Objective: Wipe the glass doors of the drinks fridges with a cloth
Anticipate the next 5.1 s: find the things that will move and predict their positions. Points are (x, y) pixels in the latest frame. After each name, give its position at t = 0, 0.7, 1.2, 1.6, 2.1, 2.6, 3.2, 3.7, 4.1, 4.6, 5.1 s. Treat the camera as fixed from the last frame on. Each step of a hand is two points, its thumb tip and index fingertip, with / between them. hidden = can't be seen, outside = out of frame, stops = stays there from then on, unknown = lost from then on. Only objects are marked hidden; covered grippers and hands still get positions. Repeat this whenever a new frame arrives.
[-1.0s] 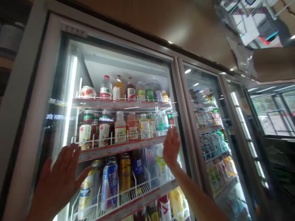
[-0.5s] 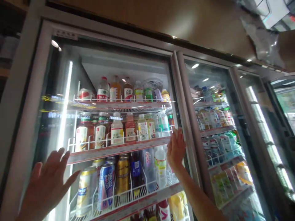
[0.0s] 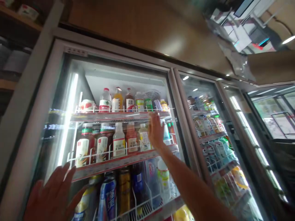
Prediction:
small beige cloth: (153, 122) (118, 121) (113, 123) (105, 108) (148, 116) (173, 123) (166, 129) (110, 132) (110, 144) (149, 137) (172, 135)
right hand: (152, 127)/(152, 116) (123, 126)/(116, 116) (121, 129)/(114, 117) (104, 116)/(100, 104) (141, 121)/(140, 110) (165, 126)/(166, 117) (158, 135)/(159, 125) (108, 148)/(104, 134) (107, 164)/(99, 151) (147, 151)/(144, 140) (170, 145)/(169, 134)

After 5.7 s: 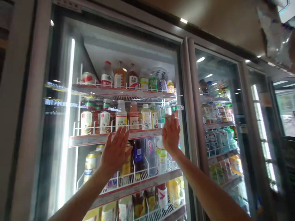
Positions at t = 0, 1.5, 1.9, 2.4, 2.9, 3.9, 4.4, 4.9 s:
small beige cloth: (170, 123) (142, 124) (98, 113) (50, 79) (67, 64) (142, 77) (170, 102) (112, 96)
left hand: (132, 145)/(129, 130) (140, 138)/(143, 126) (111, 122)/(103, 109) (79, 89)/(71, 77) (90, 75)/(84, 63) (150, 88)/(149, 80) (169, 110)/(172, 102) (122, 109)/(122, 99)
right hand: (163, 135)/(165, 124) (159, 141)/(159, 131) (160, 141)/(160, 130) (159, 140)/(159, 129) (163, 108)/(164, 99) (190, 99)/(193, 87) (197, 105)/(199, 93) (166, 113)/(166, 102)

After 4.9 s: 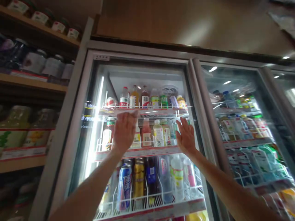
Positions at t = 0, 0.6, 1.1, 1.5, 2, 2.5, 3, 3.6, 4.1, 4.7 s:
small beige cloth: (128, 117) (95, 117) (93, 134) (136, 165) (155, 151) (155, 123) (187, 125) (169, 113) (127, 105) (127, 107)
left hand: (136, 128)/(136, 119) (109, 128)/(107, 117) (105, 147)/(106, 135) (133, 178)/(140, 166) (152, 164)/(160, 155) (158, 137)/(164, 127) (188, 136)/(194, 129) (175, 127)/(181, 119) (139, 116)/(138, 107) (130, 117)/(130, 107)
right hand: (177, 131)/(177, 120) (168, 136)/(167, 124) (166, 142)/(165, 130) (170, 159)/(166, 145) (186, 163)/(182, 149) (194, 155)/(192, 142) (219, 156)/(216, 141) (214, 147)/(210, 133) (182, 136)/(180, 125) (174, 133)/(175, 123)

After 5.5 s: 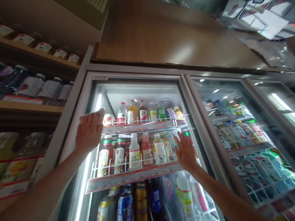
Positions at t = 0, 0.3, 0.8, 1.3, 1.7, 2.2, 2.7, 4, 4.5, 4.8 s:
small beige cloth: (93, 117) (126, 117) (113, 115) (117, 109) (127, 112) (137, 123) (106, 120) (149, 129) (149, 142) (183, 136)
left hand: (106, 124)/(104, 113) (124, 124)/(124, 115) (117, 122)/(115, 114) (125, 115)/(122, 109) (126, 118)/(125, 110) (143, 132)/(142, 123) (122, 127)/(119, 119) (122, 153)/(116, 136) stops
right hand: (176, 145)/(173, 135) (177, 146)/(174, 136) (177, 147)/(174, 136) (178, 147)/(175, 136) (178, 147)/(175, 136) (174, 141)/(172, 129) (177, 137)/(174, 127) (147, 134)/(147, 122) (150, 148)/(150, 133) (176, 137)/(176, 126)

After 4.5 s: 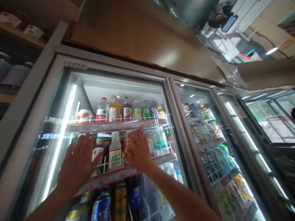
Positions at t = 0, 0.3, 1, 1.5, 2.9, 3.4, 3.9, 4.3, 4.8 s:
small beige cloth: (133, 141) (164, 134) (142, 141) (153, 140) (126, 149) (147, 155) (169, 159) (173, 167) (175, 176)
left hand: (102, 154)/(94, 135) (101, 155)/(94, 138) (100, 162)/(94, 144) (100, 164)/(94, 146) (41, 202)/(32, 178) (73, 200)/(63, 179) (73, 200)/(64, 180) outside/(69, 202) outside/(69, 210)
right hand: (134, 147)/(133, 132) (158, 135)/(159, 126) (141, 145)/(144, 131) (148, 145)/(151, 132) (110, 158)/(114, 142) (138, 160)/(141, 145) (161, 163)/(164, 150) (167, 170)/(169, 156) (166, 185)/(167, 169)

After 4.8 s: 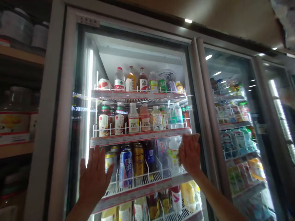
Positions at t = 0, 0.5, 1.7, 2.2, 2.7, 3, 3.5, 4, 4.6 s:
small beige cloth: (188, 144) (164, 155) (158, 166) (194, 158) (179, 160) (194, 143) (173, 136) (152, 130) (142, 113)
left hand: (111, 163)/(103, 150) (102, 187)/(96, 170) (115, 194)/(110, 179) (130, 183)/(125, 168) (141, 170)/(137, 157) (130, 161)/(124, 148) (128, 154)/(121, 141) unknown
right hand: (178, 150)/(181, 138) (156, 162)/(156, 148) (157, 172)/(157, 158) (187, 160)/(191, 149) (179, 166)/(178, 153) (186, 144)/(192, 133) (168, 141)/(170, 128) (150, 135)/(151, 122) (141, 119)/(138, 106)

